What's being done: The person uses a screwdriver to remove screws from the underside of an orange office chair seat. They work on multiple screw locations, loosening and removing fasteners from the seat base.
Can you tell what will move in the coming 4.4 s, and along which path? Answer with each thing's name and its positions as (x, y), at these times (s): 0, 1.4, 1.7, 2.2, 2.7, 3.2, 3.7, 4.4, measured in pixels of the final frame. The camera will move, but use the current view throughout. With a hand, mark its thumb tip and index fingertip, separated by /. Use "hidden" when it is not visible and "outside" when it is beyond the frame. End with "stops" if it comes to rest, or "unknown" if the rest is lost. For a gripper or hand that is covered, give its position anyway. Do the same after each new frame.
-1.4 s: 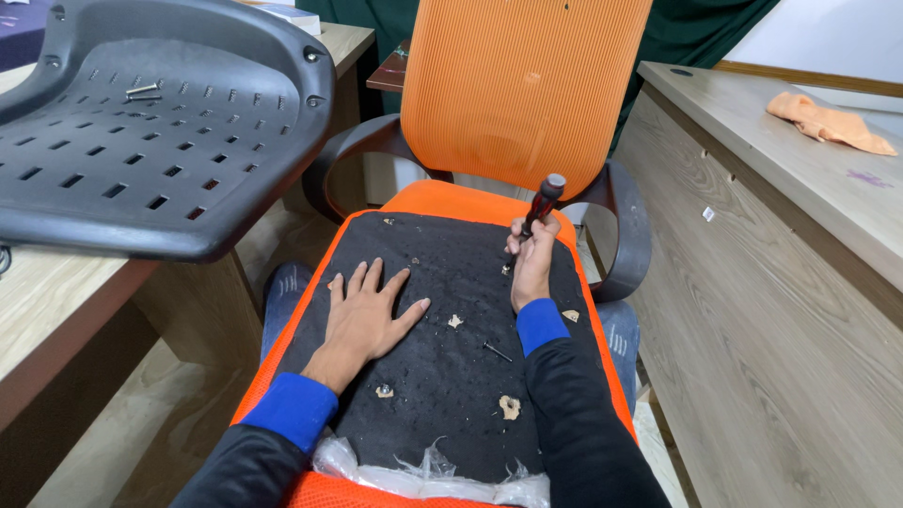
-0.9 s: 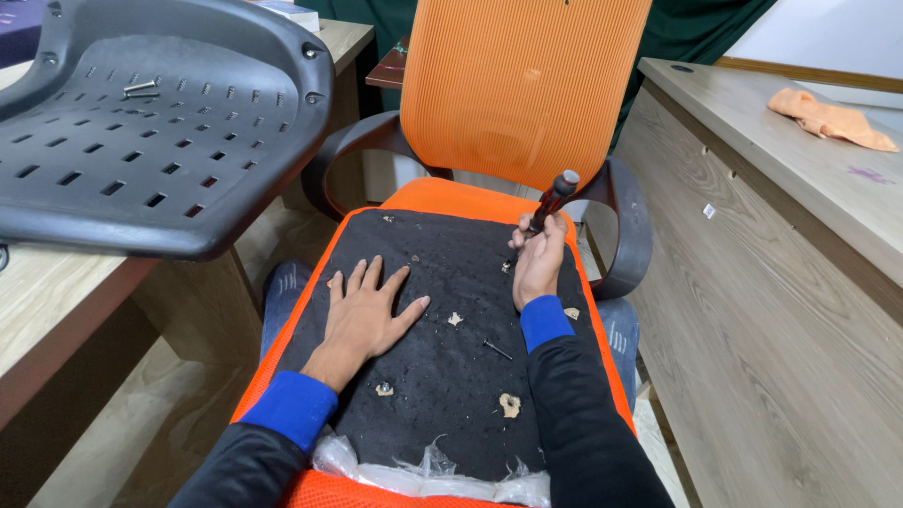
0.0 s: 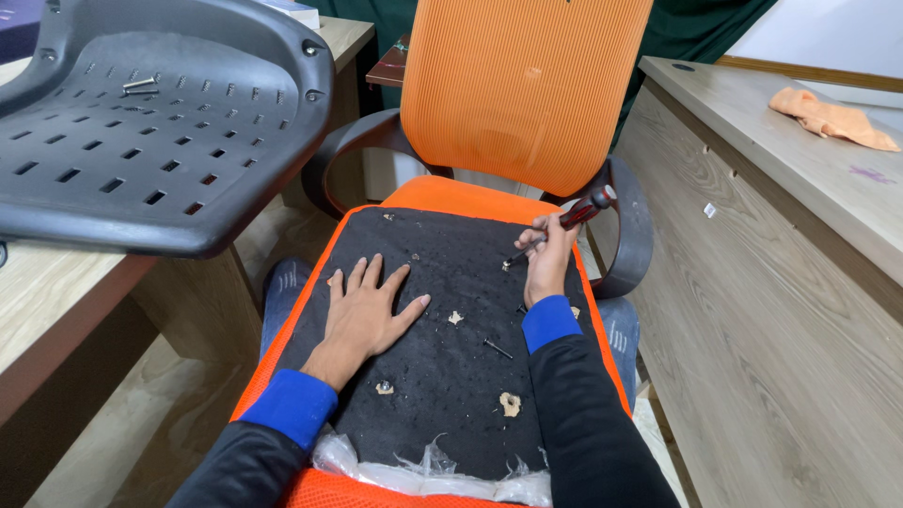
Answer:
red and black screwdriver: (567, 222) (555, 215) (554, 210) stops
right hand: (556, 217)/(555, 212) (534, 217)/(549, 206) (537, 214)/(549, 199) (533, 214)/(549, 199) (534, 213)/(544, 197) (532, 212)/(544, 197) (538, 214)/(550, 209) (534, 217)/(553, 205)

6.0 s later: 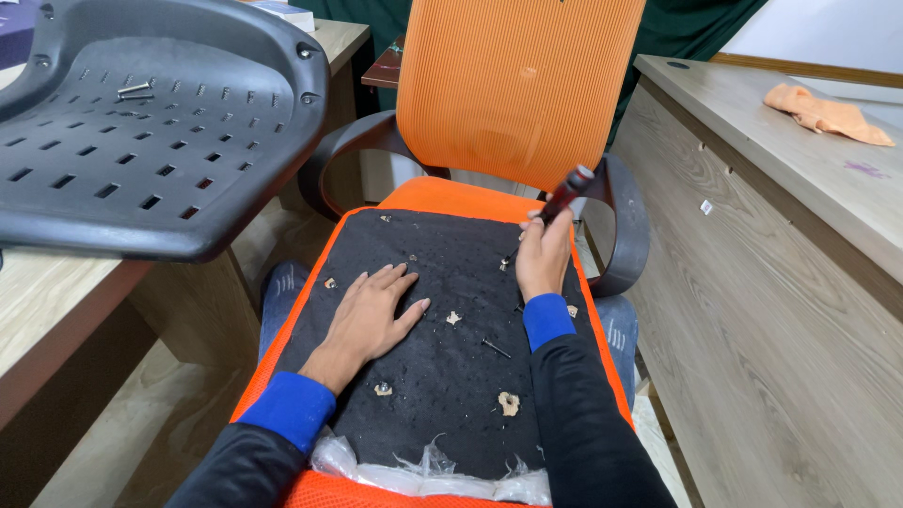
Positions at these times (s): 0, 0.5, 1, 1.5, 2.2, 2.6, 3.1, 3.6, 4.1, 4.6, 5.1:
right hand: (537, 214)/(547, 199) (536, 213)/(543, 197) (532, 211)/(540, 204) (532, 210)/(549, 198) (537, 212)/(553, 203) (537, 210)/(548, 201) (536, 212)/(547, 200) (534, 208)/(542, 201) (562, 208)/(540, 210) stops

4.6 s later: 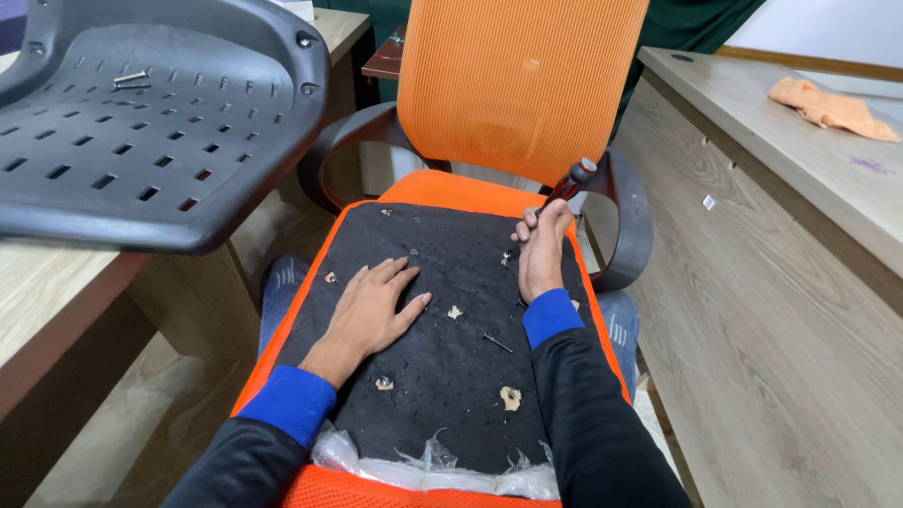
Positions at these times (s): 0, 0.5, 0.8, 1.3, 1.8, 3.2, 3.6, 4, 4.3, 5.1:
red and black screwdriver: (555, 202) (560, 201) (559, 207) (550, 199) (545, 194) (539, 190) (549, 195) (547, 197) (560, 203) (536, 192)
right hand: (565, 202)/(544, 206) (566, 202)/(545, 205) (588, 203)/(550, 203) (557, 198)/(541, 198) (559, 190)/(541, 189) (535, 198)/(544, 187) (561, 198)/(534, 200) (563, 199)/(535, 199) (572, 201)/(552, 206) (558, 185)/(532, 185)

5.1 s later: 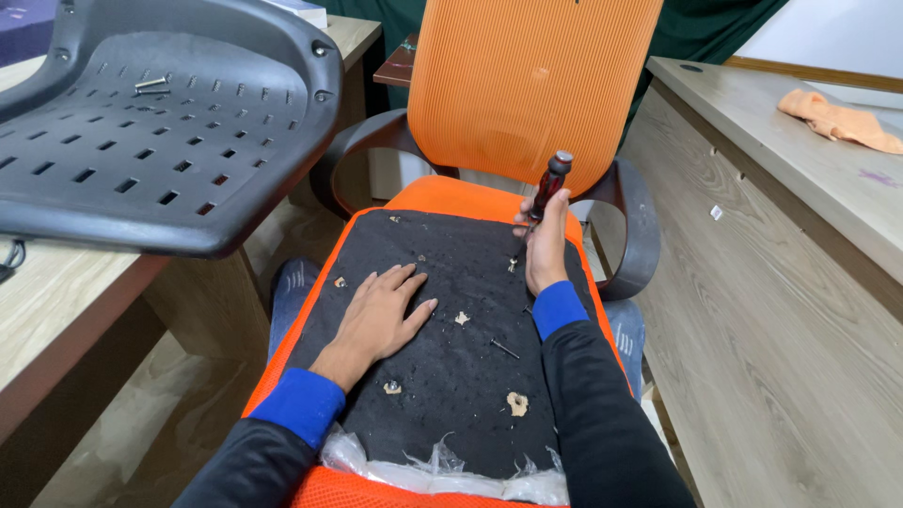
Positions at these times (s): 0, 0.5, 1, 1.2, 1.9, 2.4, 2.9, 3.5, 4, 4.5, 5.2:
red and black screwdriver: (543, 199) (506, 204) (538, 211) (535, 208) (558, 211) (563, 215) (560, 216) (556, 214) (560, 214) stops
right hand: (565, 192)/(538, 192) (492, 205)/(514, 194) (556, 202)/(542, 194) (538, 204)/(540, 199) (572, 203)/(553, 200) (594, 210)/(557, 206) (591, 209)/(552, 208) (588, 209)/(556, 209) (589, 209)/(557, 209) (592, 209)/(557, 208) (579, 206)/(561, 208)

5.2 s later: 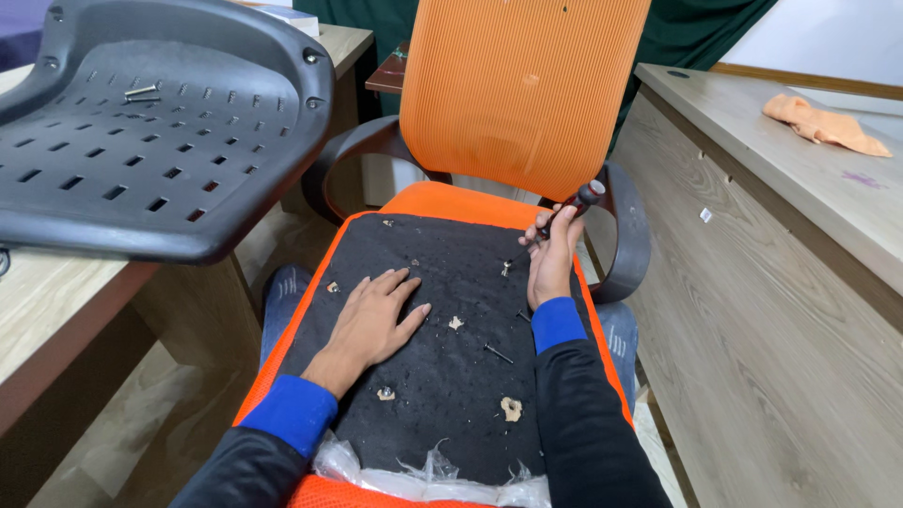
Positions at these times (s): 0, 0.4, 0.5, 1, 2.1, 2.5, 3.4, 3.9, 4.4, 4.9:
right hand: (572, 210)/(554, 212) (561, 211)/(540, 209) (574, 212)/(544, 210) (585, 212)/(540, 217) (567, 210)/(545, 213) (581, 212)/(545, 213) (567, 209)/(544, 212) (575, 211)/(551, 213) (591, 214)/(547, 213) (588, 213)/(545, 213)

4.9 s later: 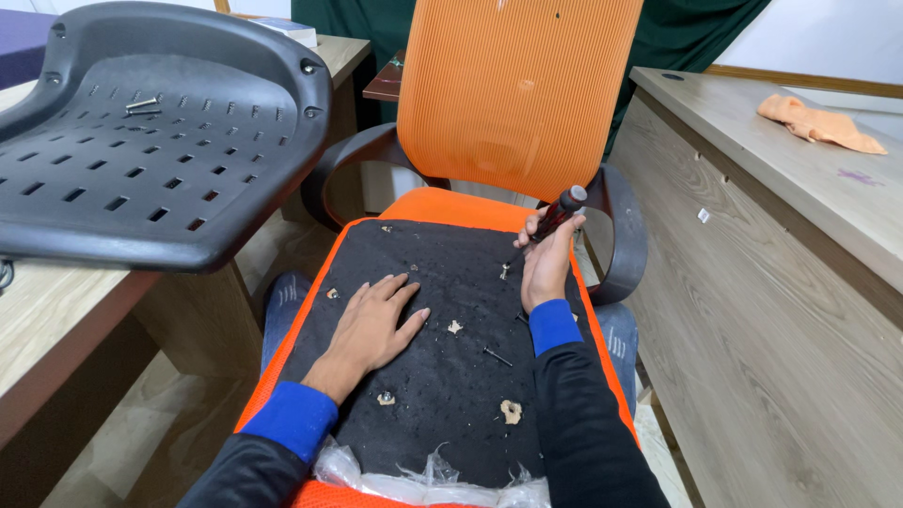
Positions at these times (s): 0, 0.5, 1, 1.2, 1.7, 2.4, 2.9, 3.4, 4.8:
red and black screwdriver: (546, 226) (549, 227) (549, 224) (547, 222) (541, 220) (543, 222) (556, 224) (557, 222) (534, 206)
left hand: (423, 314)/(412, 285) (423, 314)/(412, 285) (423, 314)/(413, 285) (424, 314)/(413, 286) (428, 316)/(413, 286) (506, 339)/(483, 295) (525, 386)/(524, 329) (508, 357)/(514, 328) (503, 352)/(503, 318)
right hand: (585, 216)/(542, 217) (587, 216)/(542, 221) (586, 213)/(543, 218) (582, 214)/(541, 216) (561, 211)/(547, 212) (568, 216)/(545, 216) (578, 218)/(557, 213) (560, 215)/(553, 206) (556, 197)/(536, 200)

